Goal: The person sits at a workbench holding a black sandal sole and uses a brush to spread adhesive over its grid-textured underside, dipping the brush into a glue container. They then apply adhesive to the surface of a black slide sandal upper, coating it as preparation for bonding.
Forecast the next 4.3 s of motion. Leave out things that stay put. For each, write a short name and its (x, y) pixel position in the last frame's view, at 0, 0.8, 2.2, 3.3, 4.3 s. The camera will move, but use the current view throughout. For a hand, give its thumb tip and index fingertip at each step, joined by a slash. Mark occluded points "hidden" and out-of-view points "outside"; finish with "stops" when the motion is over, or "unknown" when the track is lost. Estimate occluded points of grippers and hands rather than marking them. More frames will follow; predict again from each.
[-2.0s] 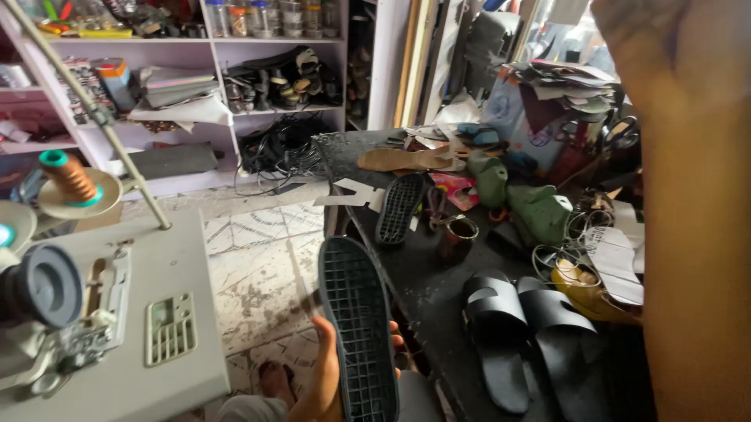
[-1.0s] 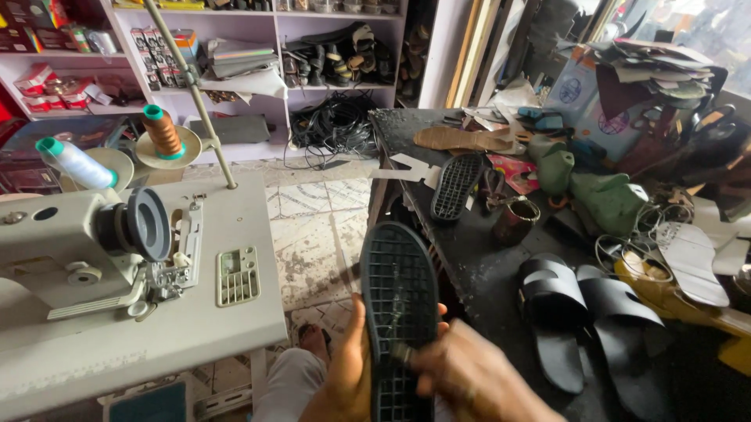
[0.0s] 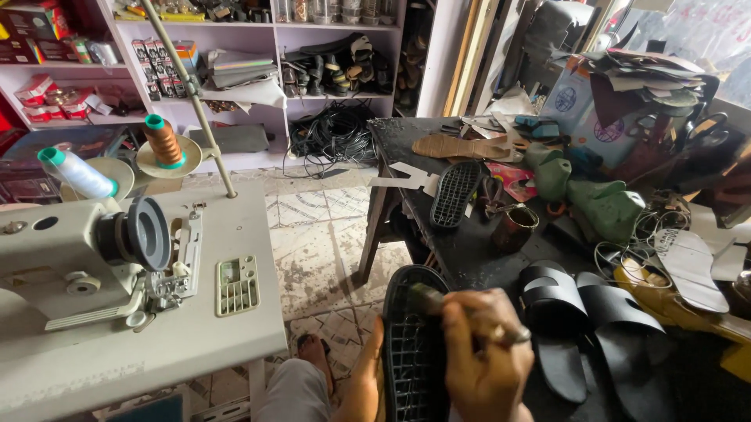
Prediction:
black grid-textured sandal sole: (415, 361) (402, 345) (407, 376) (398, 353) (392, 350)
wooden-handled glue brush: (467, 318) (425, 376) (456, 386) (430, 397) (464, 385)
left hand: (373, 321)/(413, 321) (372, 354)/(368, 316) (370, 324)/(432, 332) (350, 314)/(418, 312) (343, 310)/(410, 303)
right hand: (442, 307)/(442, 306) (410, 364)/(427, 373) (441, 357)/(441, 359) (412, 390)/(416, 398) (450, 383)/(453, 383)

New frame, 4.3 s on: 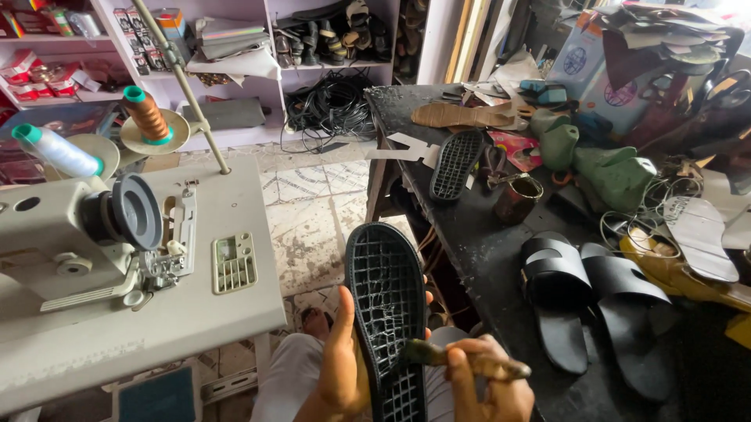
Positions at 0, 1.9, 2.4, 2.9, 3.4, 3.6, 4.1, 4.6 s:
black grid-textured sandal sole: (390, 326) (400, 342) (371, 317) (428, 302) (477, 289) (478, 297) (477, 298) (477, 303)
wooden-handled glue brush: (464, 359) (437, 334) (567, 252) (603, 158) (554, 159) (537, 165) (545, 164) (565, 163)
left hand: (338, 286)/(408, 278) (355, 297)/(411, 304) (319, 271)/(387, 269) unknown
right hand: (450, 357)/(453, 357) (423, 337)/(419, 340) (639, 260)/(604, 253) (617, 135)/(622, 151) (563, 144)/(569, 149) (541, 156)/(552, 159) (544, 156)/(551, 159) (567, 142)/(578, 155)

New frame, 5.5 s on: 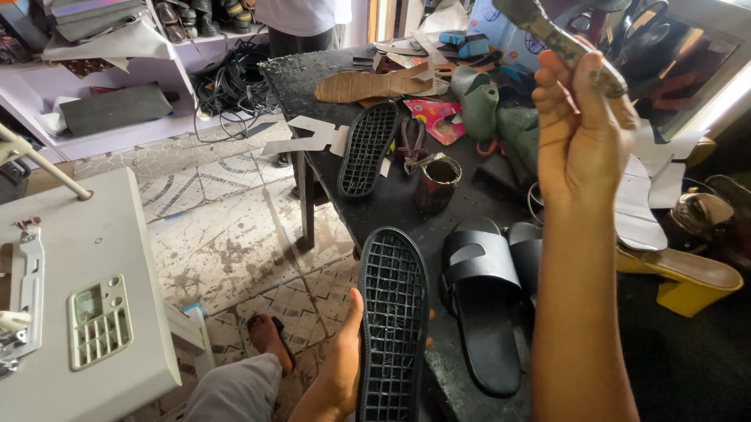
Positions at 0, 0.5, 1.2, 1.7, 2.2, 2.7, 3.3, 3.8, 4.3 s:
black grid-textured sandal sole: (393, 331) (375, 346) (353, 391) (348, 401) (324, 392) outside outside outside outside
wooden-handled glue brush: (561, 42) (426, 259) (415, 318) (417, 331) (403, 343) outside outside outside outside
left hand: (350, 289)/(413, 296) (327, 300)/(396, 299) (296, 345)/(375, 342) (291, 359)/(366, 346) (267, 360)/(341, 338) (303, 414)/(380, 407) outside outside/(379, 418) (299, 421)/(369, 408)
right hand: (594, 59)/(578, 55) (431, 244)/(433, 248) (385, 313)/(398, 314) (385, 319)/(390, 317) (377, 336)/(385, 336) (432, 407)/(440, 397) outside outside outside

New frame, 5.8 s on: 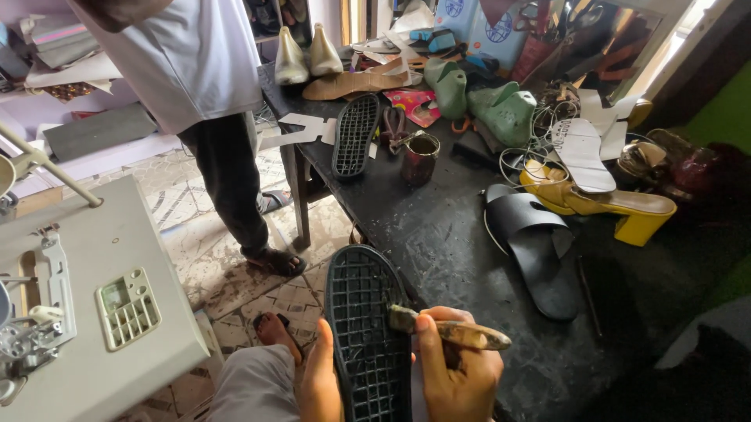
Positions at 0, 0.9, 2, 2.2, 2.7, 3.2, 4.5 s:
black grid-textured sandal sole: (371, 347) (392, 359) (383, 355) (388, 352) (386, 351) (390, 356) (379, 339)
wooden-handled glue brush: (449, 329) (446, 286) (487, 308) (468, 325) (448, 297) (424, 288) (396, 347)
left hand: (323, 334)/(337, 332) (353, 336)/(387, 329) (329, 331)/(398, 313) (336, 328)/(391, 319) (338, 325)/(386, 319) (355, 330)/(399, 322) (349, 330)/(383, 330)
right hand: (426, 318)/(427, 317) (426, 273)/(422, 278) (457, 300)/(447, 299) (448, 306)/(444, 312) (408, 299)/(413, 302) (408, 273)/(413, 276) (376, 344)/(392, 347)

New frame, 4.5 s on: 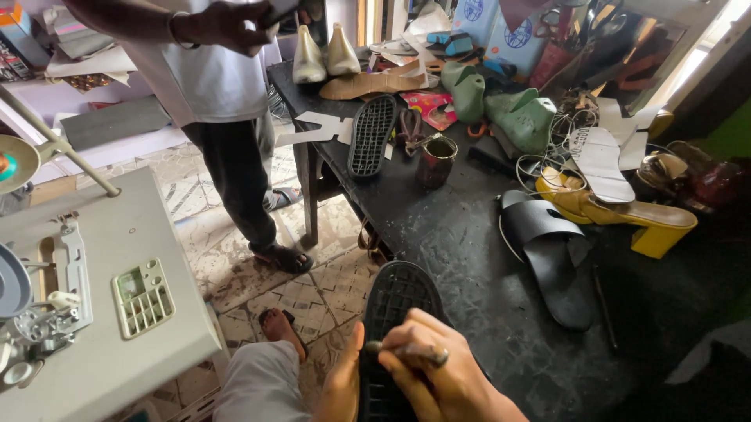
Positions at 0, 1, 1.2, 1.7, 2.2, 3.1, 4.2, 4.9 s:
black grid-textured sandal sole: (385, 342) (403, 358) (388, 349) (390, 350) (382, 337) (376, 308) (371, 299) (382, 300)
wooden-handled glue brush: (405, 351) (460, 284) (444, 325) (431, 331) (404, 389) (441, 119) (437, 127) outside
left hand: (355, 333)/(388, 333) (365, 329)/(401, 331) (352, 322)/(394, 322) (354, 325)/(394, 325) (335, 317)/(371, 312) (317, 296)/(379, 274) (321, 299)/(378, 279) (326, 304)/(387, 282)
right hand: (384, 348)/(401, 351) (434, 275)/(439, 279) (416, 312)/(422, 318) (419, 313)/(428, 315) (387, 385)/(392, 374) (435, 113)/(439, 117) (452, 110)/(455, 123) outside/(617, 6)

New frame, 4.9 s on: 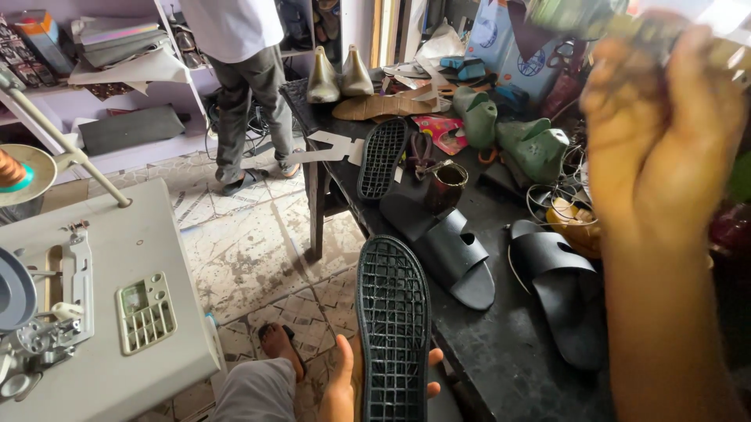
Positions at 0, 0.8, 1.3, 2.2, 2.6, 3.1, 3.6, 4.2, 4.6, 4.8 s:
black grid-textured sandal sole: (393, 338) (400, 365) (407, 366) (402, 368) (410, 368) (404, 361) (401, 357) (397, 362) (384, 360) (386, 355)
wooden-handled glue brush: (640, 29) (428, 346) (441, 358) (433, 370) (443, 350) (419, 400) (435, 387) outside (439, 412) outside
left hand: (336, 338)/(399, 318) (359, 358)/(402, 350) (369, 356)/(407, 352) (372, 358)/(408, 354) (372, 350)/(416, 353) (368, 355)/(400, 359) (362, 360)/(396, 352) (355, 356)/(399, 346) (344, 356)/(396, 348) (340, 350)/(397, 345)
right hand: (692, 58)/(657, 62) (405, 345)/(414, 348) (414, 357)/(422, 357) (407, 371)/(418, 376) (417, 360)/(427, 350) (406, 414)/(413, 412) (427, 354)/(435, 358) (415, 394)/(422, 415) (409, 403)/(411, 408) (401, 414)/(405, 419)

